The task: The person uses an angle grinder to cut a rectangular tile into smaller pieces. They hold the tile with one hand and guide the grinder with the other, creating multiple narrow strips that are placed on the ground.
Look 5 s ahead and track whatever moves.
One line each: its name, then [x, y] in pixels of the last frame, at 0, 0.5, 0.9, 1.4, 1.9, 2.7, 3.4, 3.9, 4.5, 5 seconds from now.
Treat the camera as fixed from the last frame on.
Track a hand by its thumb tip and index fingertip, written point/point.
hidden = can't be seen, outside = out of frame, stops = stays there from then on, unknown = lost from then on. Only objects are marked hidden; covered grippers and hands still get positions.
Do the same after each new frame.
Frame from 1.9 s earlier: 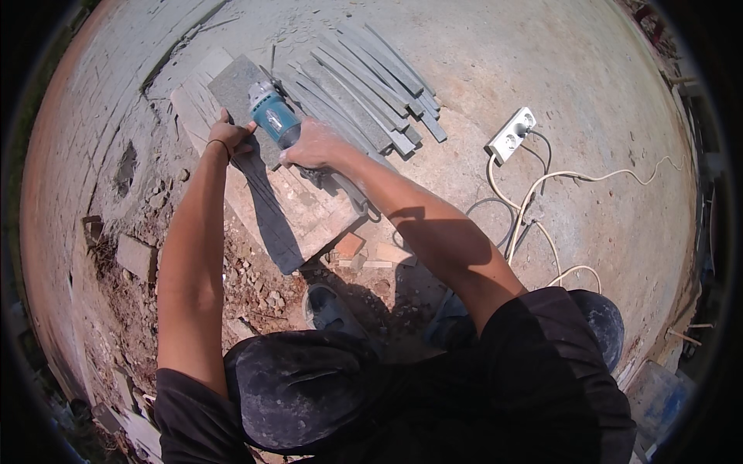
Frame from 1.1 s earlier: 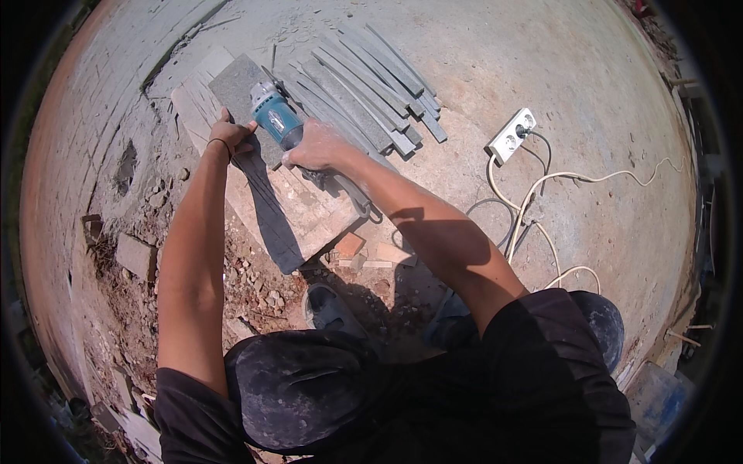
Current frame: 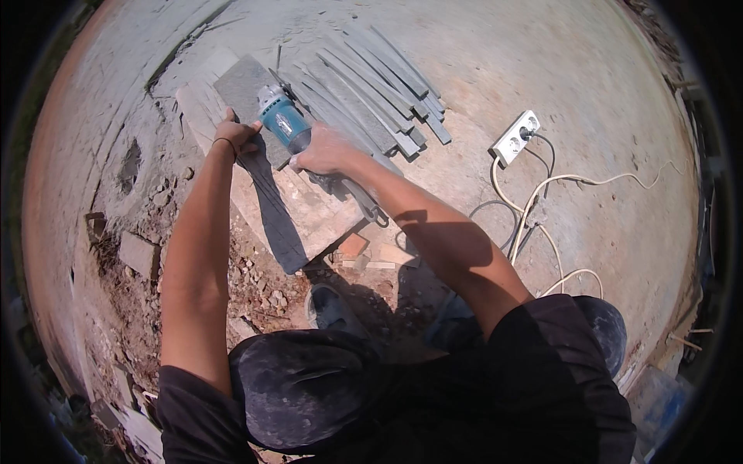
teal angle grinder: [286, 123] [287, 124] [287, 125] [288, 126] [288, 127] [290, 130] [292, 131] [294, 133] stops
right hand: [295, 167]/[318, 137] [297, 171]/[320, 140] [296, 170]/[320, 141] [297, 171]/[321, 141] [299, 172]/[322, 141] [302, 178]/[326, 138] [302, 176]/[328, 147] [303, 178]/[329, 150] [307, 180]/[333, 151] [309, 182]/[333, 152]

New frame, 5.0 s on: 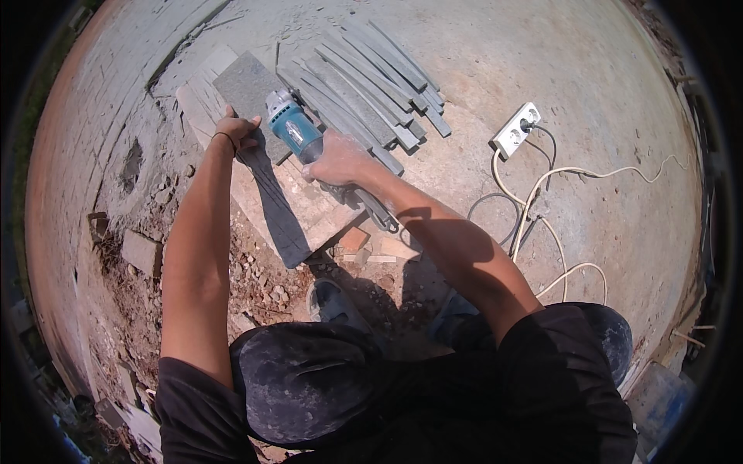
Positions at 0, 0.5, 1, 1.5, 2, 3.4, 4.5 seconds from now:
teal angle grinder: [296, 130] [297, 132] [298, 133] [299, 135] [302, 135] [305, 140] [309, 145]
right hand: [308, 175]/[333, 145] [310, 177]/[336, 147] [313, 178]/[337, 148] [314, 183]/[338, 150] [316, 184]/[340, 154] [320, 187]/[341, 154] [323, 190]/[343, 159]

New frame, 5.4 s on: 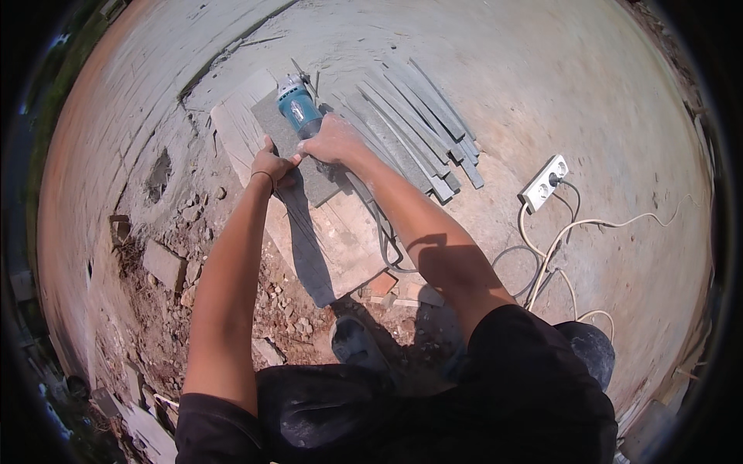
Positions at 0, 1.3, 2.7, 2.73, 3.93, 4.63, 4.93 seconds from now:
teal angle grinder: [301, 113] [291, 112] [300, 124] [300, 125] [305, 133] [308, 137] [309, 139]
right hand: [304, 152]/[329, 133] [291, 148]/[314, 130] [304, 164]/[327, 142] [304, 165]/[328, 142] [309, 174]/[335, 150] [314, 179]/[339, 154] [315, 182]/[340, 155]

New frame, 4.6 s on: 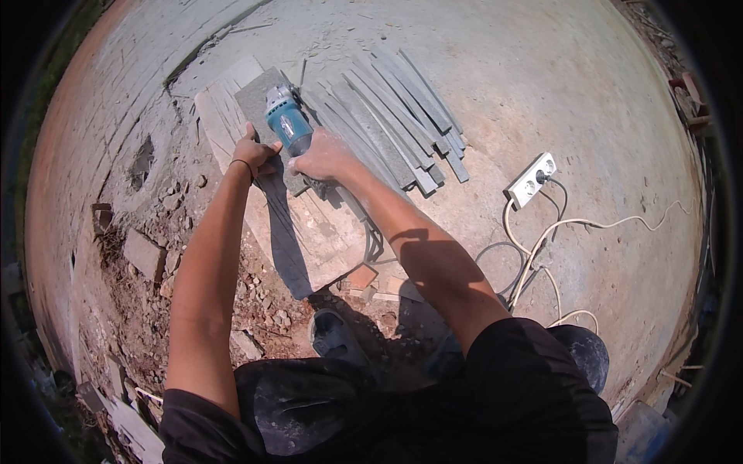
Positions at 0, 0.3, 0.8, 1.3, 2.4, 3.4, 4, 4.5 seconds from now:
teal angle grinder: [289, 125] [289, 127] [291, 130] [294, 133] [298, 139] [301, 143] [303, 146] [305, 148]
right hand: [293, 168]/[320, 143] [294, 171]/[321, 144] [297, 174]/[324, 148] [300, 179]/[326, 153] [304, 183]/[333, 155] [308, 190]/[335, 160] [312, 193]/[336, 161] [312, 195]/[340, 165]

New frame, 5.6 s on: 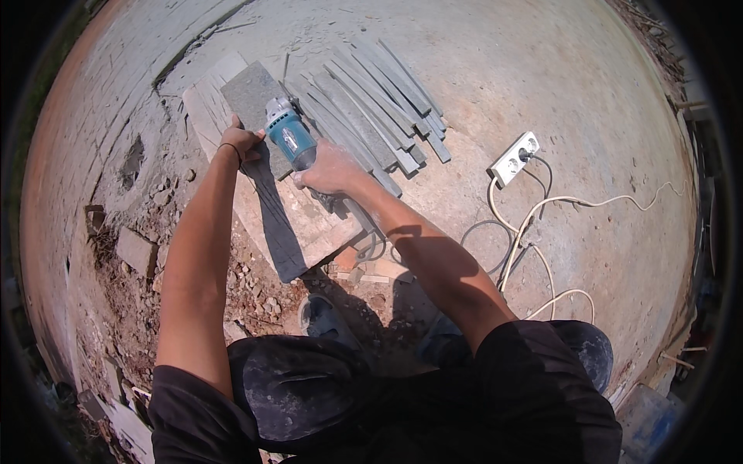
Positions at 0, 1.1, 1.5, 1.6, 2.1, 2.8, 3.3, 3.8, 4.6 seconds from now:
teal angle grinder: [291, 138] [293, 141] [294, 142] [295, 142] [296, 145] [297, 147] [298, 149] [300, 151] [303, 154]

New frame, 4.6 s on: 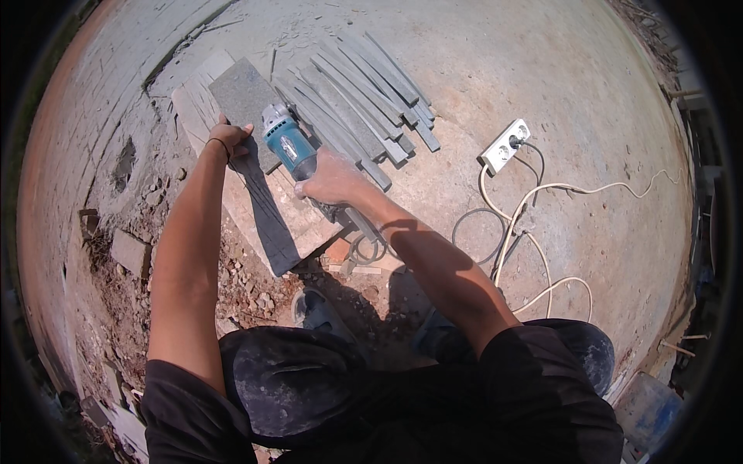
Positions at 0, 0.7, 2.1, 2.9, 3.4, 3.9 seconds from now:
teal angle grinder: [290, 146] [292, 149] [297, 154] [333, 142] [407, 80] [404, 81]
left hand: [253, 128]/[224, 115] [253, 127]/[222, 115] [252, 126]/[221, 114] [251, 121]/[227, 122] [404, 178]/[391, 130] [412, 174]/[394, 133]
right hand: [301, 192]/[327, 162] [305, 195]/[328, 164] [309, 201]/[330, 170] [339, 188]/[356, 163] [395, 119]/[405, 115] [392, 119]/[405, 115]

